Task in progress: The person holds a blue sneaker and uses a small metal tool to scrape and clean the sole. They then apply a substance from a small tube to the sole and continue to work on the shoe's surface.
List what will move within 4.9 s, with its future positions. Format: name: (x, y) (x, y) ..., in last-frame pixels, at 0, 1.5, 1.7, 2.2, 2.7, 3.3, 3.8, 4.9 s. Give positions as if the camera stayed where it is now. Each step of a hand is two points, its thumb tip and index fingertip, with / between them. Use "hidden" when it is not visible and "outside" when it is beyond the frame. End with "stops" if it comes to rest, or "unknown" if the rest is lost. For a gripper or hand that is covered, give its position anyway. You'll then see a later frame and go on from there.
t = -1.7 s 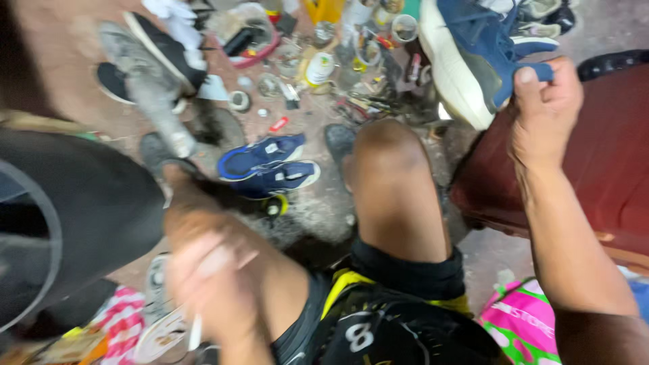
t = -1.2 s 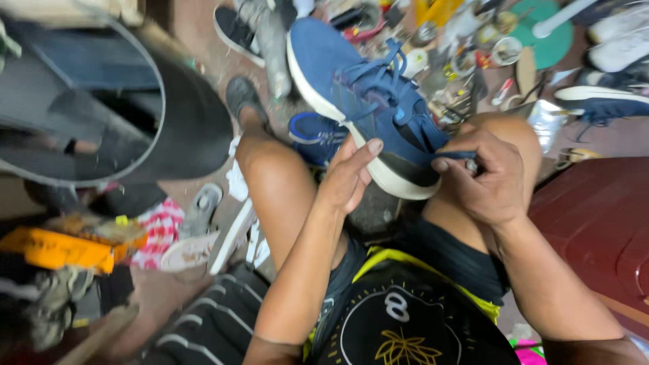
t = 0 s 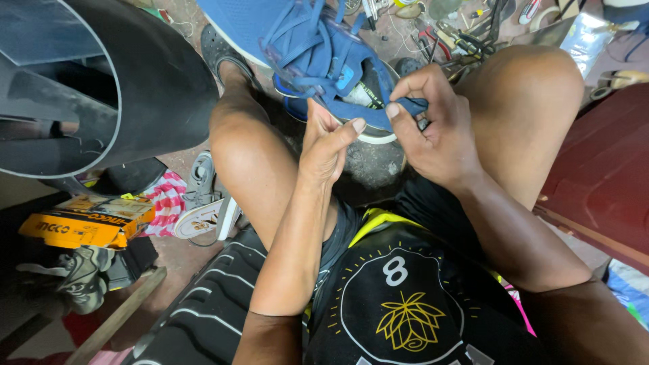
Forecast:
blue sneaker with white midsole and grey and lime sole: (304, 56) (294, 61) (291, 59) (361, 91) (370, 112) (389, 130) (349, 118) (297, 132)
left hand: (362, 126)/(335, 66) (357, 130)/(341, 98) (351, 136)/(336, 101) (359, 175)/(357, 136) (365, 183)/(368, 148) (323, 135)/(332, 50) (354, 126)/(319, 40) (233, 144)/(251, 45)
right hand: (391, 106)/(402, 94) (399, 122)/(406, 90) (395, 130)/(407, 96) (426, 58)/(423, 65) (433, 76)/(446, 86) (432, 107)/(439, 97) (387, 139)/(391, 125) (359, 165)/(370, 145)

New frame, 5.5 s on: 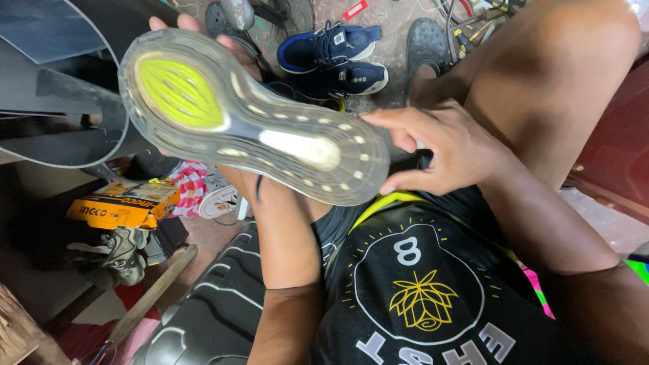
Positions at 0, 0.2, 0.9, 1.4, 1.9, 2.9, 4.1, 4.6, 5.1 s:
blue sneaker with white midsole and grey and lime sole: (251, 120) (257, 119) (261, 128) (347, 92) (444, 57) (432, 59) (341, 55) (336, 61) (315, 83)
left hand: (145, 150)/(149, 24) (142, 130)/(161, 35) (151, 91)/(160, 23) (240, 79)/(243, 44) (375, 138)/(364, 77) (306, 88)/(307, 53) (306, 86)/(277, 51) (296, 88)/(253, 63) (253, 89)/(239, 82)
right hand: (386, 194)/(368, 115) (378, 187)/(370, 109) (390, 120)/(343, 144) (414, 169)/(379, 154) (434, 131)/(416, 106) (421, 191)/(398, 164) (369, 153)/(369, 89) (366, 153)/(386, 96) (370, 162)/(391, 112)

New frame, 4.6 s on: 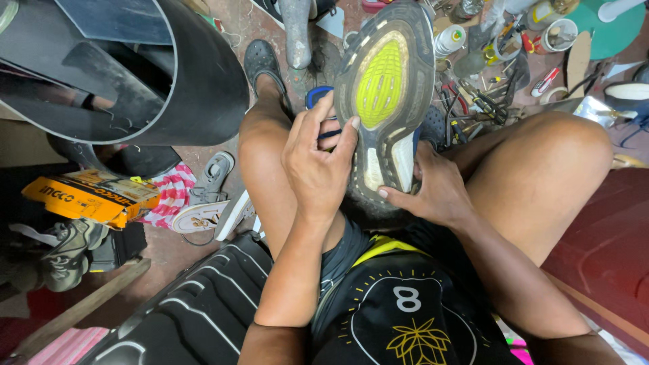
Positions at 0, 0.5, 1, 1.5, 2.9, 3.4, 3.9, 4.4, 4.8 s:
blue sneaker with white midsole and grey and lime sole: (385, 112) (363, 123) (361, 122) (359, 124) (369, 126) (364, 131) (366, 132) (364, 125) (363, 133)
left hand: (355, 121)/(332, 91) (320, 110)/(310, 102) (313, 114)/(303, 100) (312, 112)/(305, 103) (343, 135)/(319, 90) (350, 136)/(324, 88) (355, 139)/(327, 100) (349, 126)/(322, 90) (349, 135)/(324, 101)
right hand: (382, 193)/(407, 152) (383, 201)/(409, 166) (384, 201)/(408, 161) (385, 203)/(406, 167) (387, 199)/(416, 159) (389, 203)/(396, 157) (392, 209)/(401, 169) (385, 202)/(413, 161) (388, 204)/(417, 164)

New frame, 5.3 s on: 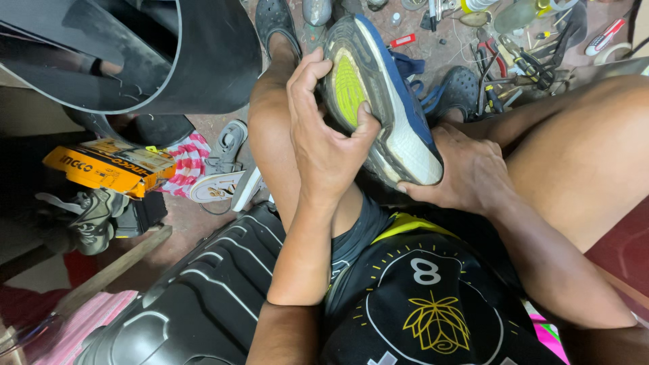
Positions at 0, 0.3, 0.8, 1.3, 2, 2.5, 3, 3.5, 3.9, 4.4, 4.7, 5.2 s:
blue sneaker with white midsole and grey and lime sole: (380, 104) (376, 106) (374, 107) (375, 106) (376, 106) (378, 108) (381, 110) (378, 113) (381, 113) (384, 118) (389, 119) (391, 121)
left hand: (361, 107)/(323, 67) (358, 111)/(320, 72) (352, 110)/(328, 86) (368, 107)/(338, 96) (365, 107)/(346, 100) (352, 110)/(339, 103) (343, 106)/(334, 102) (351, 101)/(332, 101) (335, 102)/(330, 101) (362, 104)/(338, 90) (377, 122)/(346, 84) (379, 120)/(340, 107)
right hand: (405, 189)/(433, 137) (402, 190)/(429, 137) (403, 186)/(433, 139) (405, 190)/(428, 144) (408, 187)/(437, 144) (410, 188)/(435, 141) (408, 189)/(428, 145) (407, 191)/(425, 141) (410, 191)/(430, 146) (422, 192)/(419, 160) (427, 192)/(417, 159) (427, 195)/(420, 160)

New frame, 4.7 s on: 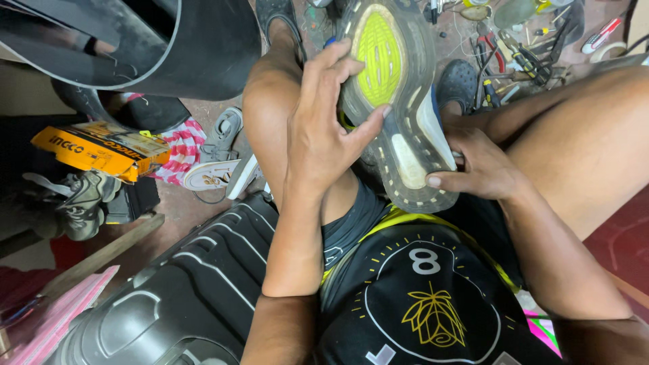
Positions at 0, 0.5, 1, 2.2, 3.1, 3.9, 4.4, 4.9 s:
blue sneaker with white midsole and grey and lime sole: (396, 106) (397, 108) (398, 110) (379, 107) (383, 118) (457, 152) (475, 150) (489, 152)
small grey scraping tool: hidden hidden hidden hidden hidden hidden (582, 199) (580, 154)
left hand: (384, 108)/(354, 66) (386, 106)/(347, 91) (367, 92)/(346, 94) (366, 90)/(324, 81) (364, 124)/(335, 104) (474, 144)/(445, 97) (467, 132)/(447, 94) (483, 129)/(468, 90)
right hand: (432, 183)/(422, 150) (432, 185)/(425, 150) (431, 186)/(422, 149) (415, 188)/(437, 131) (416, 203)/(428, 150) (448, 255)/(459, 195) (572, 224)/(571, 181) (587, 154)/(597, 145)

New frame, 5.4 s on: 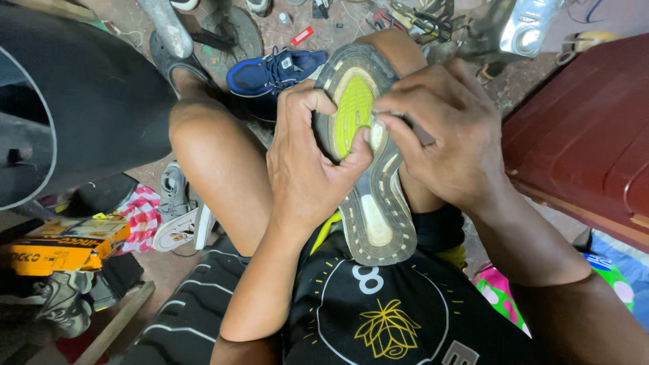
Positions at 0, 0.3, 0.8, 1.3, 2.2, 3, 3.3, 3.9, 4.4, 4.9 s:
blue sneaker with white midsole and grey and lime sole: (365, 154) (371, 152) (373, 153) (377, 148) stops
small grey scraping tool: (377, 120) (382, 136) (392, 129) (394, 130) (398, 131) (382, 122) (386, 141) (381, 134) (380, 142) (388, 119)
left hand: (364, 132)/(324, 107) (372, 131)/(332, 110) (373, 130)/(336, 103) (371, 128)/(339, 103) (369, 129)/(337, 106) (369, 128)/(341, 100) (368, 125)/(343, 107) (376, 155)/(343, 103) stops
right hand: (386, 120)/(387, 106) (393, 136)/(397, 121) (403, 142)/(398, 114) (395, 125)/(399, 116) (398, 129)/(405, 120) (395, 133)/(395, 123) (390, 141)/(394, 134) (383, 130)/(392, 121) (384, 136)/(388, 123) (393, 123)/(401, 116)

